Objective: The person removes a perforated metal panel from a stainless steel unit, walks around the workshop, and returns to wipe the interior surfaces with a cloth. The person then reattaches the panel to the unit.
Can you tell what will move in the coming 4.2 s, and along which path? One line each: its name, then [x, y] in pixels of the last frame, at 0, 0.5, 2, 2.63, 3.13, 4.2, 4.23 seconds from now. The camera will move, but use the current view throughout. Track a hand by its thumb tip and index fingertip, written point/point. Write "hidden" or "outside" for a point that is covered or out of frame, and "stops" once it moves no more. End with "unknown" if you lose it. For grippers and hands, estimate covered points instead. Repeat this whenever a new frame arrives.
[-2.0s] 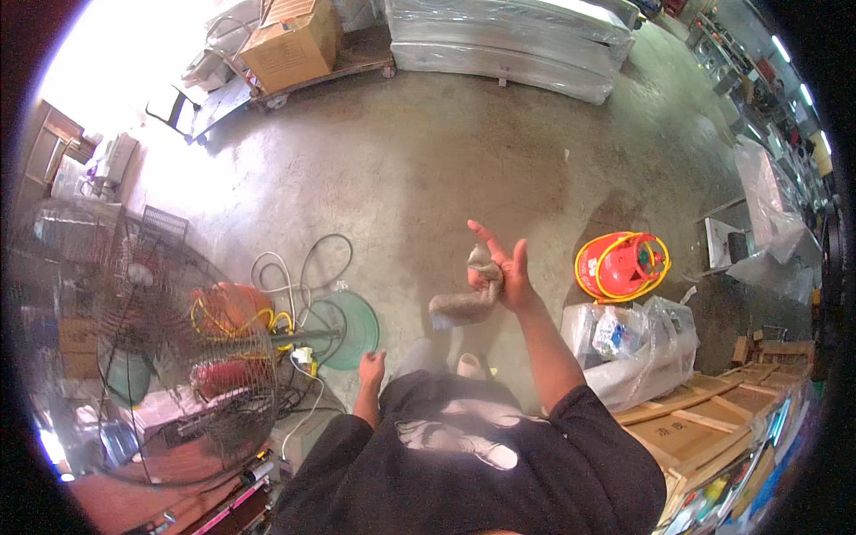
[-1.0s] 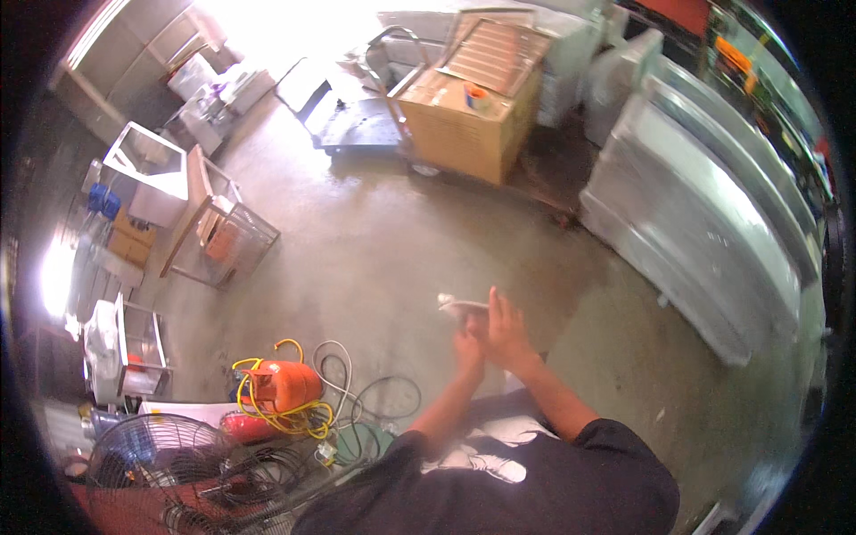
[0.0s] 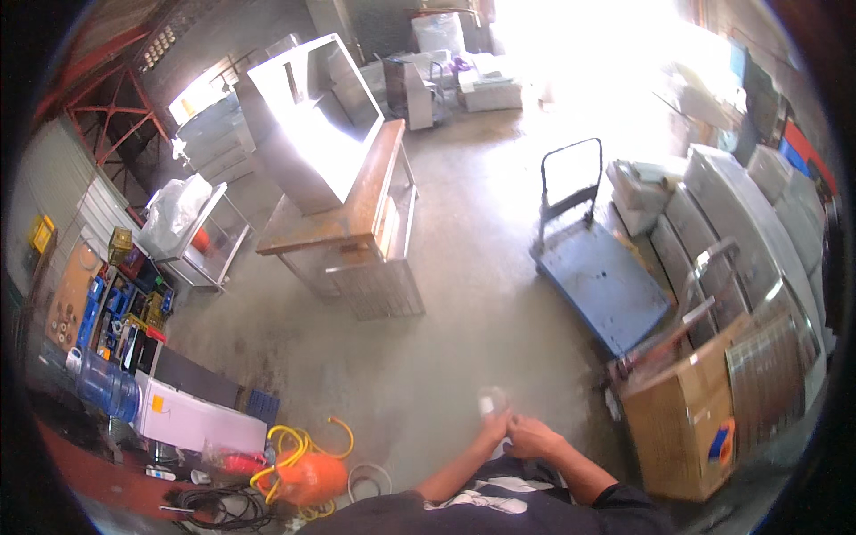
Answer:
grey cleaning cloth: [492, 405] [412, 224] [356, 102] [344, 99] [342, 96] [359, 121] [359, 123]
left hand: [506, 406]/[508, 413] [418, 229]/[411, 234] [349, 101]/[349, 104] [341, 97]/[338, 98] [345, 97]/[341, 96] [361, 115]/[358, 116] [361, 116]/[359, 118]
right hand: [507, 436]/[511, 424] [433, 239]/[427, 227] [371, 66]/[369, 71] [352, 61]/[351, 61] stops

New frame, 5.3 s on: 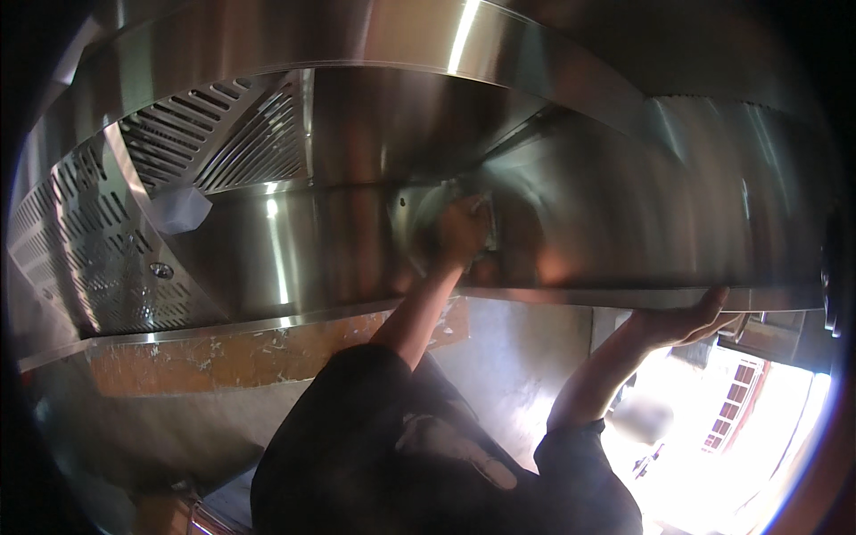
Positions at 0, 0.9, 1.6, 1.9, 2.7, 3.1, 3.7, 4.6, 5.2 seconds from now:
grey cleaning cloth: [468, 211] [560, 152] [592, 197] [646, 130] [483, 197] [557, 202] [538, 208] [536, 180] [474, 174]
left hand: [486, 208]/[480, 197] [571, 154]/[569, 139] [605, 196]/[612, 178] [643, 157]/[654, 127] [508, 187]/[504, 170] [553, 197]/[553, 180] [538, 192]/[524, 185] [539, 180]/[537, 165] [485, 174]/[476, 161]
right hand: [723, 284]/[740, 275] [696, 285]/[735, 288] [709, 290]/[736, 288] [697, 287]/[722, 277] [685, 270]/[712, 265] [685, 265]/[711, 260] [694, 247]/[733, 256] [686, 261]/[732, 271] [699, 254]/[739, 266]

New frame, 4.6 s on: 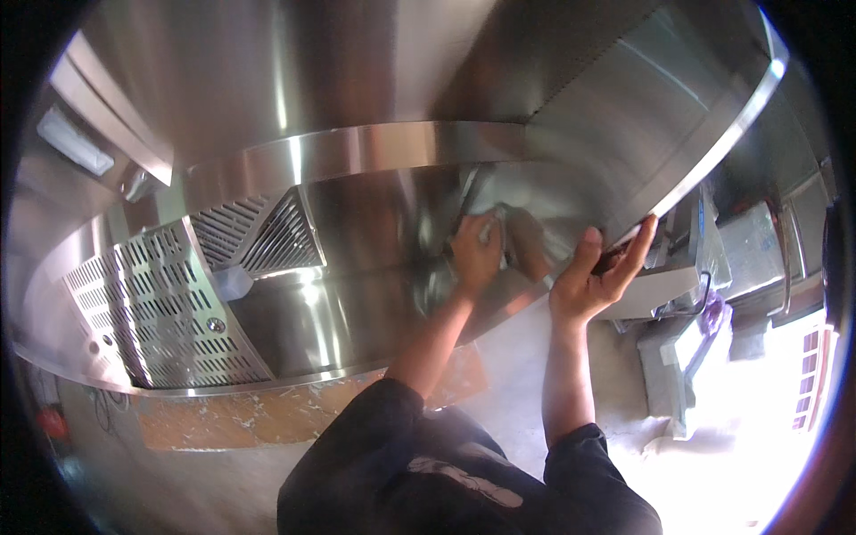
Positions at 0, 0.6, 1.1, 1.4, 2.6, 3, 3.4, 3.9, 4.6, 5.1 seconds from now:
grey cleaning cloth: [488, 230] [427, 238] [391, 186] [382, 201] [386, 168] [418, 173] [415, 212] [399, 215] [384, 255] [426, 222]
left hand: [490, 229]/[486, 217] [434, 235]/[427, 227] [397, 179]/[383, 172] [387, 188]/[373, 185] [413, 166]/[374, 166] [439, 167]/[402, 170] [427, 204]/[393, 216] [402, 210]/[381, 226] [383, 253]/[374, 269] [431, 222]/[411, 230]
right hand: [593, 234]/[649, 218] [603, 221]/[650, 208] [600, 231]/[654, 219] [599, 233]/[655, 222] [573, 228]/[634, 214] [571, 227]/[635, 217] [563, 233]/[625, 221] [588, 230]/[644, 216] [593, 220]/[622, 211] [581, 237]/[639, 222]

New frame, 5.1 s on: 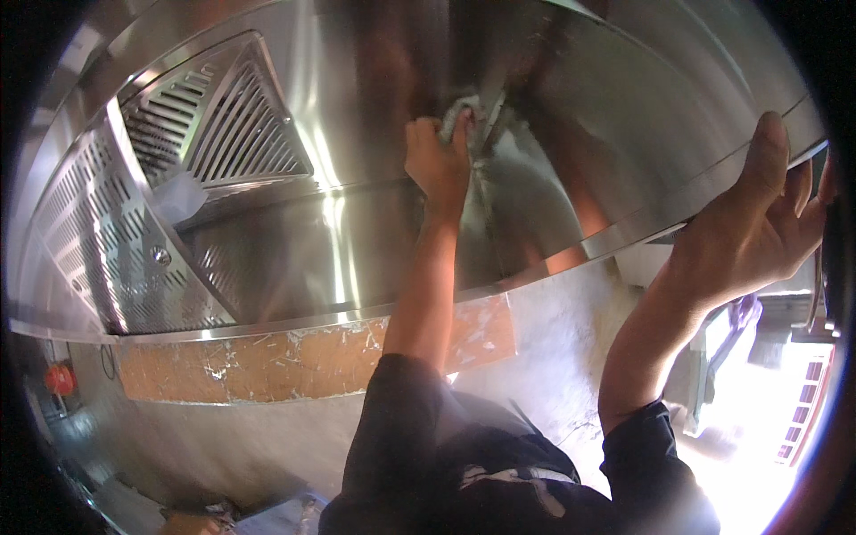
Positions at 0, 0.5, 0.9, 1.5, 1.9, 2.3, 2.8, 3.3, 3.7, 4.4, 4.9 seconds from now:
grey cleaning cloth: [457, 120] [449, 169] [385, 437] [289, 493] [198, 474] [181, 445] [163, 385] [171, 379] [135, 370] [91, 328] [81, 267]
perforated metal panel: [107, 241] [107, 241] [107, 241] [107, 241] [113, 252] [124, 237] [227, 197] [335, 160] [293, 174] [175, 213] [175, 213]
left hand: [464, 120]/[436, 130] [458, 173]/[435, 185] [379, 420]/[369, 429] [260, 490]/[267, 489] [172, 460]/[180, 463] [149, 429]/[158, 417] [142, 370]/[151, 365] [159, 370]/[169, 367] [122, 360]/[131, 363] [99, 360]/[93, 354] [83, 405]/[87, 396]

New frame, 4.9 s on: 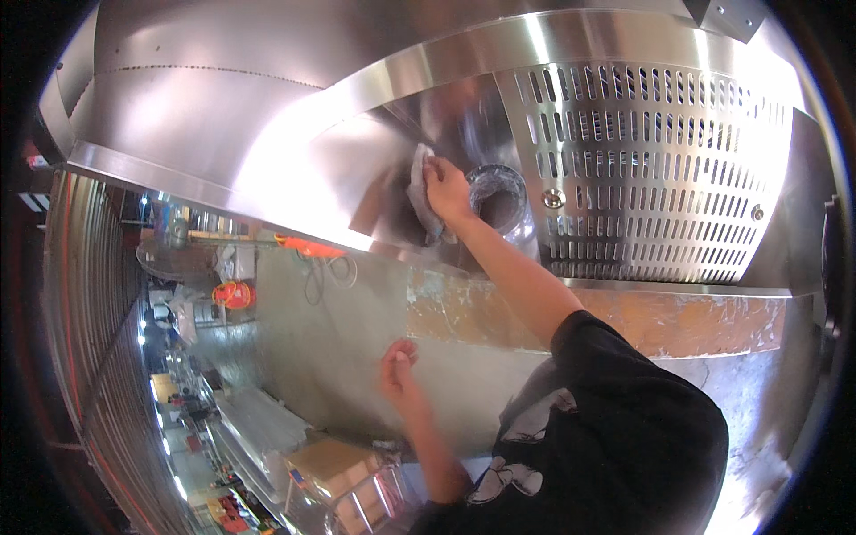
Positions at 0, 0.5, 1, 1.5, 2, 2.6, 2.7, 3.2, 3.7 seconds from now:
grey cleaning cloth: [423, 191] [432, 203] [443, 211] [449, 190] [455, 179] [422, 155] [428, 163] [421, 157] [439, 178]
left hand: [398, 354]/[403, 342] [441, 357]/[451, 352] [434, 330]/[443, 324] [433, 338]/[446, 335] [435, 347]/[447, 345] [429, 343]/[438, 339] [427, 343]/[436, 339] [434, 347]/[442, 343] [440, 349]/[448, 345]
right hand: [428, 167]/[433, 161] [441, 183]/[443, 190] [445, 209]/[446, 203] [451, 182]/[457, 188] [446, 178]/[452, 182] [368, 127]/[371, 116] [384, 134]/[388, 124] [385, 139]/[388, 127] [432, 183]/[442, 177]

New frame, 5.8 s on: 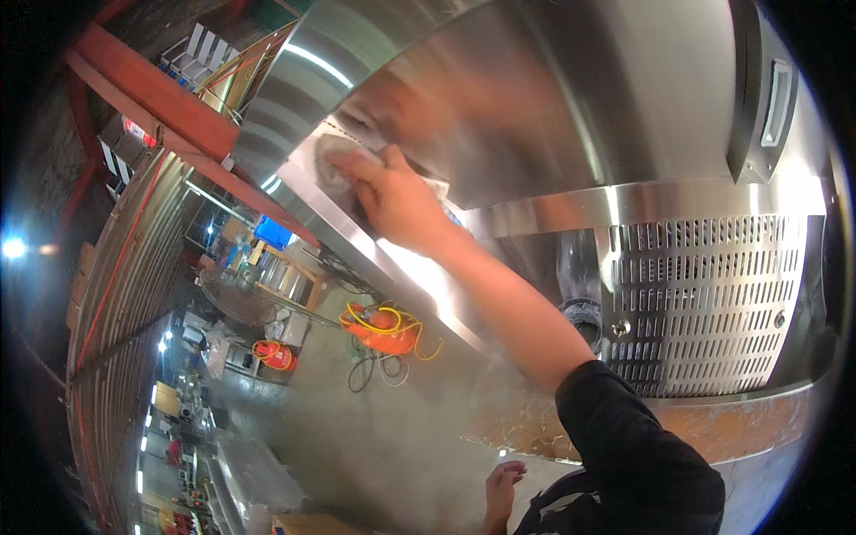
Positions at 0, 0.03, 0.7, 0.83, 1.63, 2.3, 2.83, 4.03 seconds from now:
grey cleaning cloth: [350, 163] [351, 161] [318, 176] [332, 196] [612, 272] hidden [786, 438] [697, 462]
left hand: [512, 471]/[519, 463] [512, 471]/[520, 464] [525, 456]/[533, 450] [523, 456]/[532, 449] [531, 444]/[536, 443] [577, 427]/[582, 428] [626, 430]/[629, 435] [621, 464]/[622, 456]
right hand: [355, 177]/[335, 154] [358, 180]/[337, 157] [342, 205]/[316, 170] [362, 228]/[337, 193] [610, 243]/[599, 211] unknown

